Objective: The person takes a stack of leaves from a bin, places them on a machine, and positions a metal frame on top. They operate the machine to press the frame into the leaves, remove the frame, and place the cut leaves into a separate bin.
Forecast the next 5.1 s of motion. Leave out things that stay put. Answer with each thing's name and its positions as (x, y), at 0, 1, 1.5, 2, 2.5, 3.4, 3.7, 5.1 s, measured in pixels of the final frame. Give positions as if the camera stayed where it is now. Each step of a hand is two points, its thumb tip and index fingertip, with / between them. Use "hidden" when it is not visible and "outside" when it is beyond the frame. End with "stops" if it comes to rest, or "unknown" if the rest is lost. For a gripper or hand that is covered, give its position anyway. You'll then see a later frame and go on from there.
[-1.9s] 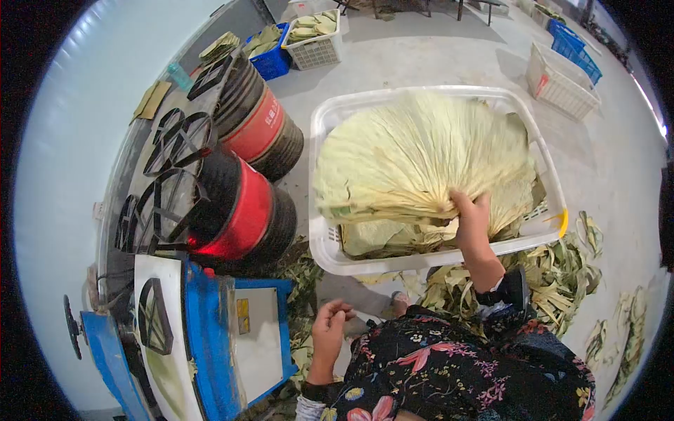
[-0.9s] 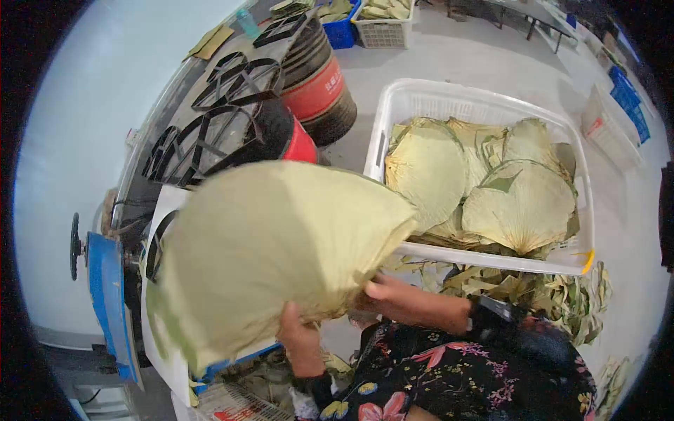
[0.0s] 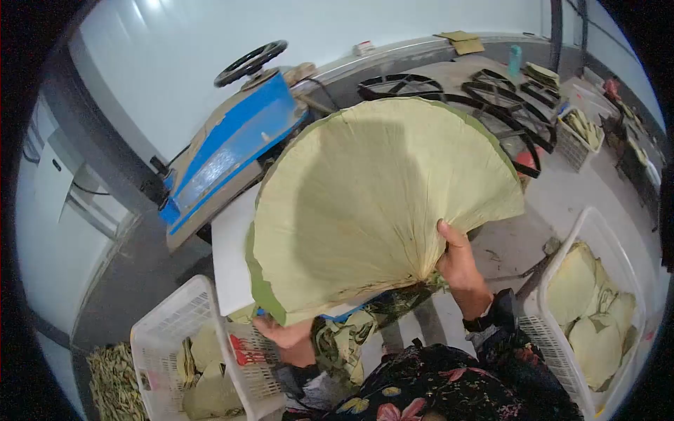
stack of dried leaves: (379, 200) (308, 198) (307, 202) (307, 200) (300, 208) (300, 217) (302, 212) (321, 190)
fan-shaped black metal cutting frame: (405, 165) (405, 165) (405, 165) (384, 150) (319, 139) (299, 199) (300, 199) (299, 182)
blue press swing arm with handwheel: (232, 153) (232, 153) (232, 153) (232, 153) (232, 153) (232, 153) (232, 153) (241, 182)
left hand: (253, 319)/(265, 281) (236, 247)/(221, 235) (330, 245)/(316, 226) (331, 243)/(319, 226) (336, 249)/(322, 230) (328, 246)/(322, 230) (323, 246)/(318, 229) (149, 234)/(148, 231)
right hand: (442, 222)/(433, 203) (335, 208)/(337, 201) (347, 212)/(345, 204) (395, 160)/(394, 152) (351, 131)/(343, 124) (314, 190)/(308, 186) (316, 194)/(306, 187) (313, 246)/(296, 215)

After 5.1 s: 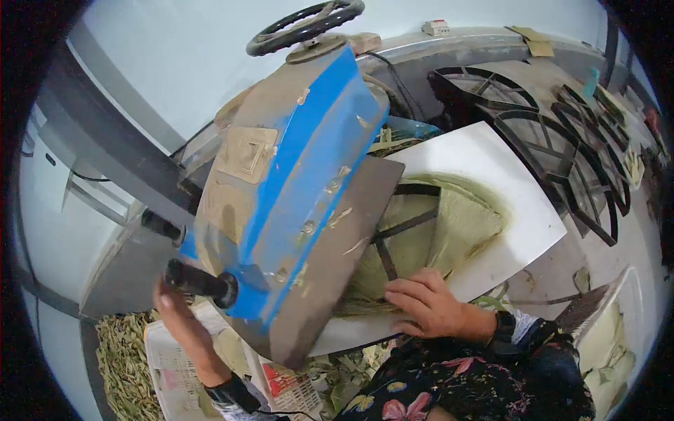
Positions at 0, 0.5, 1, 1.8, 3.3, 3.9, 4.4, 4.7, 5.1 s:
stack of dried leaves: (416, 240) (489, 217) (489, 217) (489, 217) (489, 217) (382, 324) outside (202, 381) hidden
fan-shaped black metal cutting frame: (392, 229) hidden hidden hidden (383, 237) (388, 304) (422, 213) (416, 230) (426, 231)
blue press swing arm with handwheel: (290, 195) (327, 197) (341, 207) (339, 201) (270, 130) stops
left hand: (162, 293)/(160, 275) (155, 270)/(171, 259) (199, 290)/(209, 273) (185, 282)/(194, 272) outside (391, 361)/(386, 347) outside (210, 395)/(206, 390) (384, 386)/(384, 373)
right hand: (403, 322)/(391, 288) (333, 298)/(330, 305) (438, 266)/(421, 282) (397, 295)/(376, 276) (387, 251)/(376, 226) (398, 319)/(381, 300) (429, 224)/(418, 201) (456, 254)/(448, 238) (477, 387)/(477, 377)

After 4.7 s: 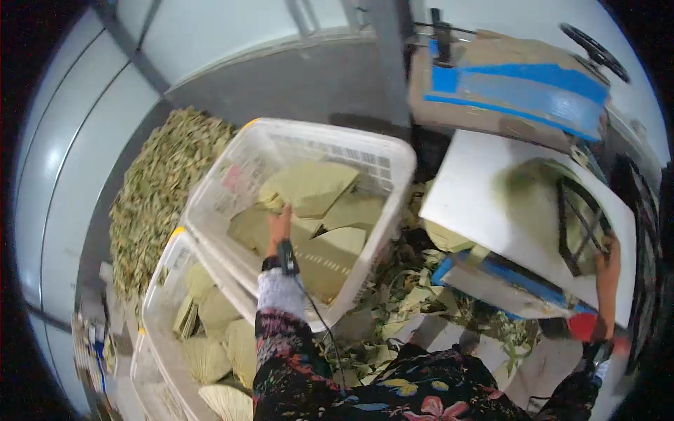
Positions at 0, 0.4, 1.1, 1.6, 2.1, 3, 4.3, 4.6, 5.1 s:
stack of dried leaves: (311, 186) hidden hidden hidden hidden hidden (325, 235) stops
stack of dried leaves: hidden outside outside outside hidden (618, 369) (597, 314) (604, 287) hidden
left hand: (289, 209)/(285, 203) (494, 315)/(501, 305) outside outside outside (598, 402)/(608, 377) (520, 332)/(522, 312) (526, 313)/(527, 287) (570, 365)/(584, 325)
right hand: (600, 255)/(606, 240) (528, 379)/(534, 370) outside outside unknown

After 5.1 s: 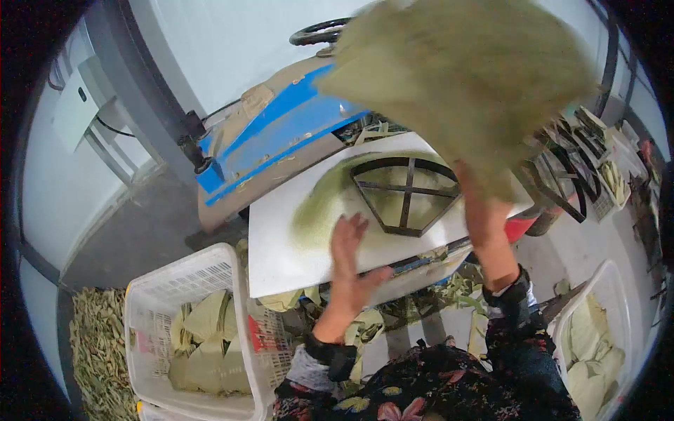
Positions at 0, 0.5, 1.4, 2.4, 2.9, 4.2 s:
stack of dried leaves: (463, 79) (356, 254) (326, 211) (370, 198) (384, 189) (376, 203)
fan-shaped black metal cutting frame: (406, 193) (406, 193) (406, 193) (430, 224) (447, 140) (384, 186)
left hand: (384, 255)/(350, 220) (344, 299)/(338, 287) (279, 294)/(263, 282) (387, 258)/(376, 232) (401, 245)/(397, 218) (413, 251)/(408, 229)
right hand: (462, 177)/(471, 155) (410, 301)/(407, 284) (361, 248)/(360, 229) (431, 219)/(427, 204) (467, 156)/(460, 148) (404, 177)/(396, 171)

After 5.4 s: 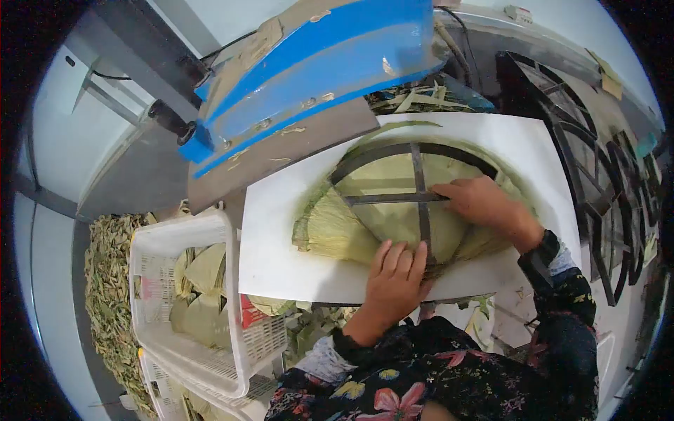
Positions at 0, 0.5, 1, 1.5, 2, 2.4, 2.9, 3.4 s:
stack of dried leaves: (400, 207) (391, 211) (411, 213) (425, 219) (556, 226) stops
fan-shaped black metal cutting frame: (420, 198) (419, 199) (419, 197) (426, 202) (522, 219) hidden hidden hidden
blue press swing arm with handwheel: (307, 79) (307, 79) (311, 80) (308, 83) (331, 130) (359, 135) (373, 142) (382, 151)
left hand: (428, 279)/(423, 246) (416, 288)/(415, 251) (166, 112)/(165, 107) (169, 131)/(170, 130) (120, 188)/(130, 171) (150, 170)/(169, 162) (180, 201)/(195, 182) (210, 212)/(220, 194)
right hand: (449, 207)/(439, 190) (449, 210)/(436, 188) (423, 290)/(418, 265) (424, 293)/(420, 269) (399, 316)/(425, 243) (399, 262)/(377, 260) (496, 259)/(467, 271) (506, 266)/(471, 264)

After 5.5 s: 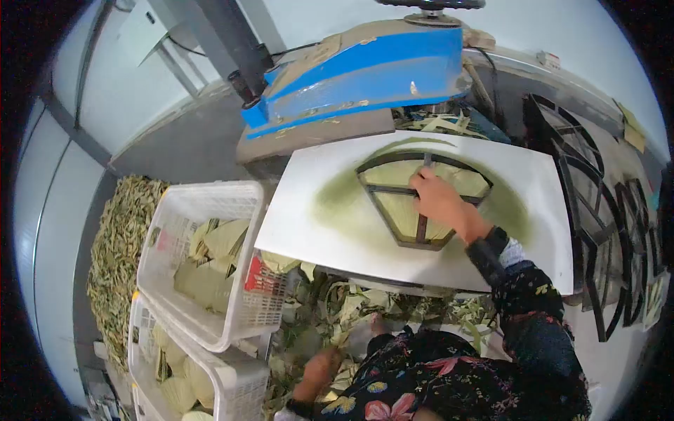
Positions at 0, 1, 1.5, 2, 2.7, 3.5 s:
stack of dried leaves: (409, 202) (221, 276) (171, 277) hidden hidden hidden
fan-shaped black metal cutting frame: (424, 196) (497, 201) (495, 205) stops
left hand: (340, 361)/(333, 350) (211, 313)/(207, 298) (175, 287)/(174, 288) (357, 361)/(366, 356) outside outside
right hand: (418, 199)/(416, 185) (503, 206)/(507, 181) (510, 262)/(516, 243) (397, 396)/(401, 389) outside outside

